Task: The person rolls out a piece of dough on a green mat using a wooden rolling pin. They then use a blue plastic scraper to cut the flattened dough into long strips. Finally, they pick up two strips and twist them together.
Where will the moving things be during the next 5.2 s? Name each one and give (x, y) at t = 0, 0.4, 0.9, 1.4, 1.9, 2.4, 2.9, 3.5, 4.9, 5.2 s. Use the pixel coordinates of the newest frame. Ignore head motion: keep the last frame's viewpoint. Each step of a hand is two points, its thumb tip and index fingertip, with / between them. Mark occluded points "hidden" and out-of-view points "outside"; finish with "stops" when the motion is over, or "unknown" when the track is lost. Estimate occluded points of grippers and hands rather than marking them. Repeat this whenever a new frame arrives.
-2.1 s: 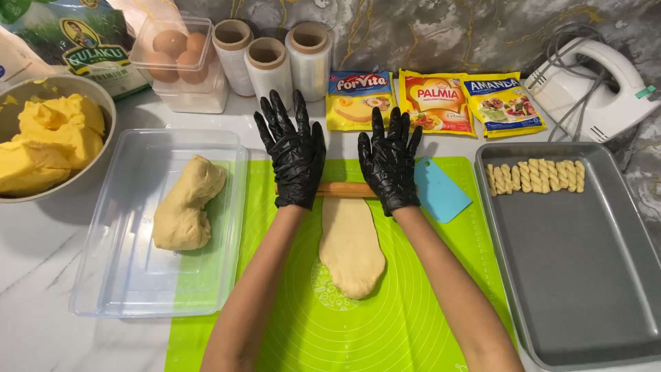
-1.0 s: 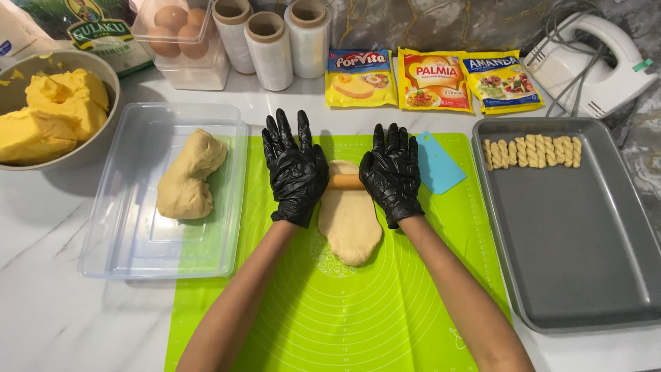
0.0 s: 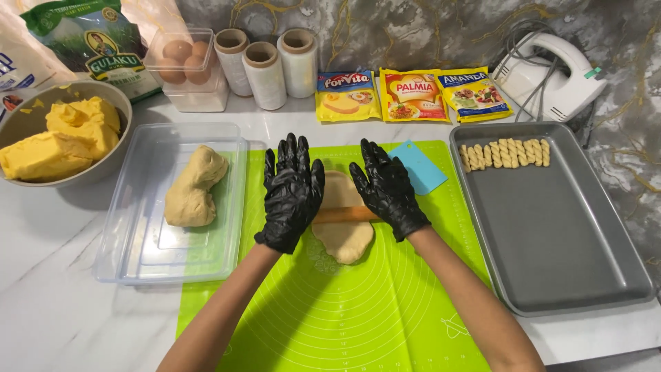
wooden rolling pin: (344, 214) (342, 219) (346, 231) (348, 249) (351, 270) (347, 253) (345, 260) (340, 222) (345, 249) (348, 265)
left hand: (320, 166)/(303, 135) (316, 179)/(305, 149) (319, 205)/(317, 170) (324, 236)/(322, 205) (324, 278)/(325, 243) (327, 245)/(321, 208) (320, 259)/(313, 221) (314, 175)/(293, 146) (320, 242)/(308, 210) (324, 266)/(318, 231)
right hand: (351, 170)/(362, 140) (354, 175)/(367, 149) (366, 200)/(368, 168) (371, 230)/(373, 199) (375, 269)/(377, 235) (364, 235)/(370, 202) (366, 253)/(372, 217) (357, 178)/(366, 147) (364, 238)/(377, 205) (370, 266)/(382, 232)

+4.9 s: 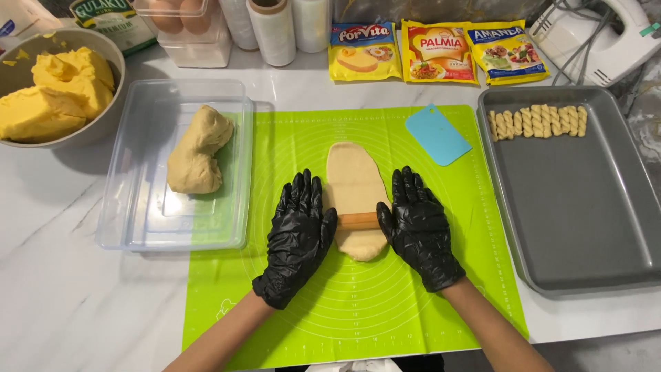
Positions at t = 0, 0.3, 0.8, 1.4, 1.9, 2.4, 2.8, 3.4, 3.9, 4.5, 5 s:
wooden rolling pin: (357, 220) (361, 237) (363, 259) (360, 206) (364, 244) (367, 268) (357, 282) (357, 275) (358, 269) (365, 297) (366, 302)
flattened piece of dough: (356, 200) (358, 204) (358, 213) (360, 203) (360, 208) (359, 217) stops
left hand: (331, 213)/(319, 179) (335, 238)/(329, 201) (323, 264)/(325, 232) (331, 177)/(314, 137) (332, 244)/(334, 208) (328, 284)/(334, 249) (325, 309)/(331, 275) (346, 228)/(334, 189) (342, 221)/(338, 183) (344, 270)/(349, 232) (345, 281)/(349, 243)
right hand: (377, 210)/(393, 174) (384, 239)/(399, 203) (395, 274)/(405, 242) (382, 184)/(393, 143) (397, 242)/(401, 199) (406, 287)/(408, 251) (410, 312)/(407, 279) (375, 226)/(386, 197) (379, 222)/(391, 186) (391, 274)/(392, 233) (391, 285)/(396, 244)

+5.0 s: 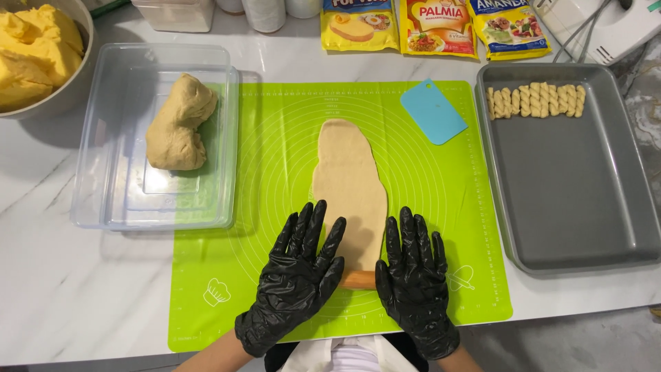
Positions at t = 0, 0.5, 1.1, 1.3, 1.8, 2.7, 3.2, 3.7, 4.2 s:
wooden rolling pin: (357, 279) (354, 283) (356, 222) (355, 221) (355, 231) (358, 269) (358, 280) (356, 280) (359, 295)
left hand: (337, 258)/(342, 220) (325, 286)/(315, 266) (326, 228)/(327, 202) (329, 177)/(331, 141) (329, 200)/(340, 163) (326, 273)/(337, 237) (323, 290)/(329, 252) (328, 246)/(336, 205) (339, 288)/(346, 249)
right hand: (383, 262)/(390, 221) (394, 290)/(394, 257) (390, 227)/(393, 196) (386, 182)/(389, 150) (381, 197)/(386, 161) (390, 268)/(391, 232) (392, 289)/(394, 253) (383, 239)/(394, 204) (381, 276)/(395, 234)

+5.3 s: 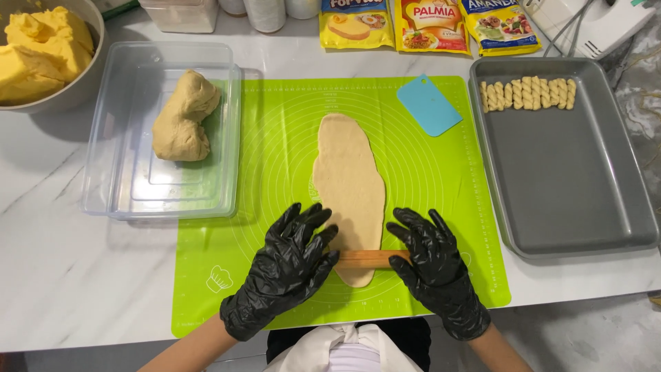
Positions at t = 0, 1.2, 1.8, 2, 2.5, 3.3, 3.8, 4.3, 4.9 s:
wooden rolling pin: (359, 259) (356, 240) (354, 232) (357, 254) (355, 237) (355, 284) (354, 242) (351, 249) (356, 214)
left hand: (334, 256)/(341, 225) (334, 204)/(321, 161) (334, 189)/(318, 144) (338, 247)/(334, 202) (336, 206)/(322, 158) (311, 295)/(329, 263) (342, 225)/(322, 175) (343, 261)/(330, 204) (331, 204)/(318, 153)
right hand: (389, 256)/(386, 222) (382, 202)/(390, 164) (380, 183)/(392, 147) (379, 232)/(386, 193) (375, 199)/(389, 162) (384, 300)/(392, 258) (368, 221)/(393, 176) (372, 232)/(393, 189) (377, 191)/(394, 150)

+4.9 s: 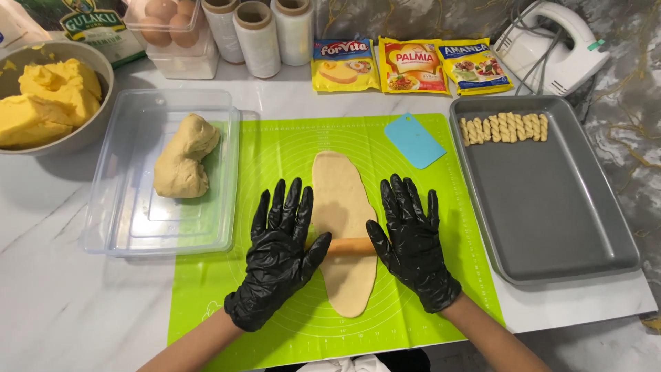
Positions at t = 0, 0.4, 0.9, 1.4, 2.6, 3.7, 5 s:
wooden rolling pin: (349, 246) (344, 251) (344, 231) (344, 217) (340, 232) (336, 198) (335, 186)
left hand: (325, 236)/(312, 189) (327, 252)/(312, 208) (324, 214)/(308, 171) (326, 187)/(305, 145) (330, 234)/(319, 192) (324, 163)/(297, 119) (324, 134)/(297, 96)
right hand: (369, 223)/(383, 184) (373, 236)/(379, 199) (361, 202)/(374, 166) (358, 174)/(371, 140) (351, 223)/(362, 182) (342, 154)/(356, 119) (344, 129)/(353, 103)

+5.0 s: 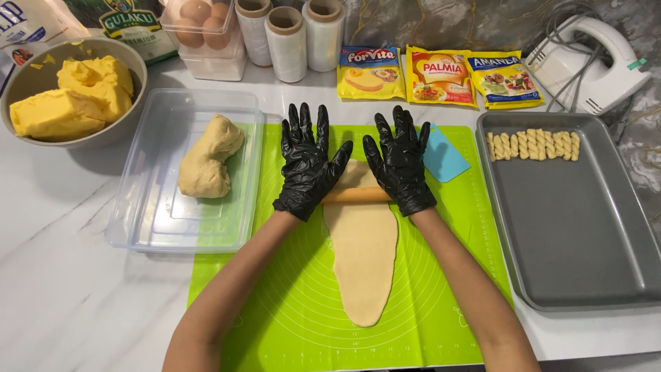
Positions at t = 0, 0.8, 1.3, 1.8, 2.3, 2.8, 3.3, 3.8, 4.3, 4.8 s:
wooden rolling pin: (355, 195) (357, 198) (356, 194) (352, 170) (354, 178) (351, 161) (351, 176) (352, 158) (355, 168) (354, 153)
left hand: (347, 143)/(323, 105) (343, 194)/(329, 153) (336, 176)/(327, 138) (335, 124)/(307, 92) (337, 148)/(319, 109) (330, 99)/(308, 63) (331, 164)/(325, 132) (338, 148)/(329, 123) (335, 175)/(332, 142) (341, 138)/(328, 110)
right hand: (368, 139)/(378, 113) (373, 188)/(393, 152) (372, 181)/(385, 146) (366, 133)/(383, 101) (365, 153)/(375, 122) (364, 119)/(379, 93) (371, 164)/(375, 135) (364, 155)/(373, 126) (365, 183)/(375, 145) (361, 143)/(368, 119)

